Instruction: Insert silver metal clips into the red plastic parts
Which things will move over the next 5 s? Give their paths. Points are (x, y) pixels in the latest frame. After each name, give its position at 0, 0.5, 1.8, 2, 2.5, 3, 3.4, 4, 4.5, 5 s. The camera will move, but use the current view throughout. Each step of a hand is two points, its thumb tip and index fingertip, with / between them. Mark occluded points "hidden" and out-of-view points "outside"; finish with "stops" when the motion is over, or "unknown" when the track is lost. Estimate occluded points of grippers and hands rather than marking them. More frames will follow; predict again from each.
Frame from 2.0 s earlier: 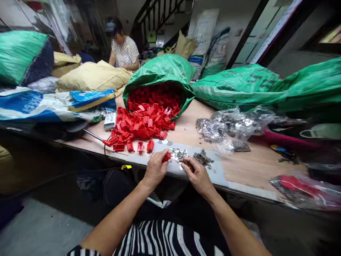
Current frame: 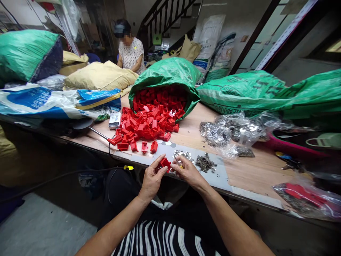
red plastic part: (165, 164) (165, 165) (165, 164) (165, 164) (165, 165) (162, 169) (167, 175) (168, 178) (163, 182) hidden
small yellow-handled screwdriver: (180, 164) (182, 167) (173, 170) (173, 169) (175, 170) (178, 171) hidden hidden hidden hidden
left hand: (167, 166)/(165, 154) (166, 166)/(164, 154) (168, 169)/(172, 157) (168, 169)/(171, 159) (168, 169)/(171, 161) (166, 169)/(163, 163) (164, 168)/(165, 170) (164, 170)/(169, 171) (162, 175)/(161, 177) (161, 177)/(161, 175)
right hand: (170, 164)/(174, 165) (172, 166)/(177, 167) (176, 170)/(172, 170) (175, 170)/(171, 170) (173, 169)/(171, 171) (179, 173)/(176, 171) (174, 178)/(168, 169) (176, 175)/(169, 173) (169, 168)/(165, 164) (155, 152)/(153, 148)

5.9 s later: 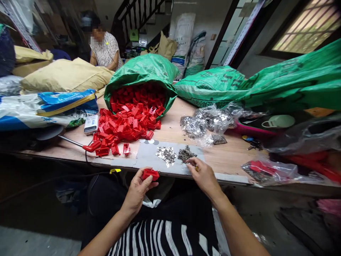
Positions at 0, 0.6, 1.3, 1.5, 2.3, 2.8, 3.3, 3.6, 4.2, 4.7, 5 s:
red plastic part: (150, 175) (154, 176) (154, 175) (155, 175) (157, 178) (157, 178) (157, 182) (156, 179) (154, 174) (156, 175) (156, 177)
small yellow-handled screwdriver: (195, 166) (202, 168) (209, 169) (209, 167) (167, 174) (174, 173) (170, 175) (169, 174) (173, 176) (171, 181) (171, 171)
left hand: (152, 175)/(152, 168) (159, 180)/(155, 169) (158, 179)/(155, 170) (160, 179)/(155, 170) (161, 181)/(161, 171) (161, 182)/(159, 171) (159, 182)/(162, 173) (159, 181)/(159, 171) (159, 178)/(156, 169) (161, 180)/(159, 165) (160, 181)/(160, 166)
right hand: (187, 164)/(186, 163) (197, 160)/(197, 161) (202, 165)/(202, 166) (201, 164)/(201, 164) (165, 175)/(160, 176) (167, 173)/(167, 175) (164, 174)/(165, 179) (163, 173)/(165, 179) (164, 174)/(164, 176) (162, 183)/(162, 184) (167, 175)/(165, 174)

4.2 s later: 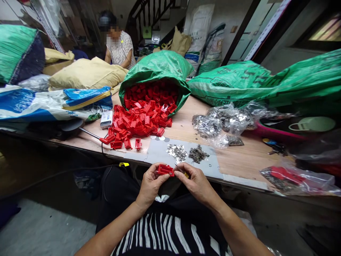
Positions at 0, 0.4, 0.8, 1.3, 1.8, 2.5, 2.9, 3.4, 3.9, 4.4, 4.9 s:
red plastic part: (165, 170) (166, 171) (166, 173) (166, 173) (167, 175) (171, 190) (172, 191) (172, 191) (170, 189) (171, 188) (172, 186)
small yellow-handled screwdriver: (184, 174) (181, 178) (182, 169) (183, 167) (188, 167) outside outside (317, 174) hidden hidden hidden
left hand: (170, 174)/(167, 165) (172, 176)/(170, 162) (171, 178)/(170, 163) (171, 177)/(170, 162) (171, 178)/(170, 164) (176, 192)/(172, 179) (177, 194)/(173, 180) (176, 193)/(174, 180) (175, 191)/(173, 179) (176, 190)/(174, 178) (175, 188)/(172, 178)
right hand: (175, 171)/(174, 173) (173, 179)/(173, 181) (178, 172)/(176, 171) (181, 173)/(177, 168) (185, 172)/(182, 168) (339, 179)/(334, 173) outside (300, 167)/(295, 164) (213, 159)/(209, 155) (215, 162)/(214, 163) (212, 158)/(209, 158)

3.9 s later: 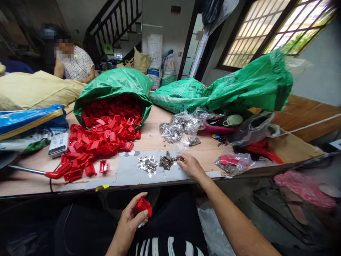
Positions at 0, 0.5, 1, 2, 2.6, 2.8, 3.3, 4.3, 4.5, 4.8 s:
red plastic part: (144, 207) (144, 205) (145, 203) (136, 190) (135, 193) (134, 193) (137, 197) stops
small yellow-handled screwdriver: hidden hidden hidden (146, 183) (153, 180) (153, 184) (148, 186) stops
left hand: (148, 208)/(147, 194) (148, 206)/(147, 193) (147, 204)/(145, 193) (139, 193)/(137, 182) (138, 196)/(136, 184) (138, 196)/(136, 185) (140, 199)/(140, 186) stops
right hand: (180, 161)/(176, 158) (182, 163)/(181, 165) (179, 160)/(177, 160) (144, 185)/(143, 187) (145, 182)/(144, 183) (144, 185)/(145, 188) (143, 190)/(143, 192) (144, 191)/(142, 192) (144, 191)/(146, 192) (143, 192)/(147, 191)

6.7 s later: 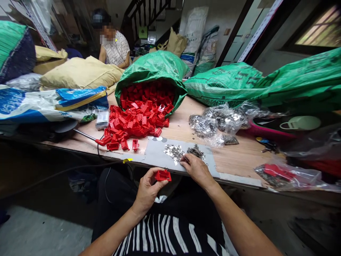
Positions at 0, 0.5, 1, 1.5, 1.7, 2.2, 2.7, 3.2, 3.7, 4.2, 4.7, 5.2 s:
red plastic part: (163, 176) (163, 171) (164, 170) (159, 164) (159, 162) (161, 162) (161, 163) (161, 163) (162, 164) (160, 165) (163, 170) (164, 173)
small yellow-handled screwdriver: hidden (181, 168) (178, 167) (176, 165) (176, 167) (169, 167) (170, 167) (171, 168) (170, 167) (168, 166) hidden hidden
left hand: (168, 180)/(165, 171) (163, 173)/(161, 159) (165, 172)/(166, 159) (164, 169)/(161, 160) (163, 167)/(163, 157) (164, 166)/(167, 156) (164, 166)/(167, 159) (163, 168)/(166, 160) (164, 168)/(168, 160) (164, 168)/(166, 161) (159, 164)/(162, 166) (160, 165)/(163, 167)
right hand: (183, 162)/(182, 163) (176, 167)/(177, 169) (169, 178)/(169, 179) (175, 167)/(169, 163) (173, 168)/(169, 163) (172, 168)/(168, 167) (170, 167)/(167, 168) (172, 167)/(169, 168) (169, 169)/(166, 168) (170, 168)/(166, 166) (170, 175)/(163, 165) (172, 170)/(164, 168)

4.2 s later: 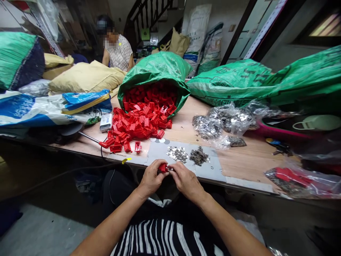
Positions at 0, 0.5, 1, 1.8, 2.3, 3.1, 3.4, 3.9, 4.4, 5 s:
red plastic part: (163, 168) (165, 173) (166, 176) (162, 180) hidden hidden hidden hidden hidden hidden
red plastic part: (138, 146) (138, 146) (138, 146) (138, 146) (138, 146) (159, 183) (162, 184) (164, 186) (165, 185) (165, 178)
small yellow-handled screwdriver: (171, 169) hidden hidden hidden hidden hidden hidden (208, 167) (221, 173) (210, 173)
left hand: (167, 171)/(168, 164) (161, 167)/(164, 169) (162, 168)/(165, 170) (158, 173)/(156, 179) (156, 177)/(152, 172) (160, 178)/(161, 171) (163, 182)/(162, 176) (166, 185)/(163, 179) (168, 186)/(164, 179) (172, 185)/(166, 172)
right hand: (173, 171)/(168, 169) (173, 179)/(166, 168) (174, 173)/(166, 171) (162, 183)/(163, 179) (146, 163)/(140, 156) (167, 196)/(162, 195) (201, 166)/(198, 165) (203, 165)/(203, 166) (214, 170)/(211, 169) (200, 169)/(199, 169)

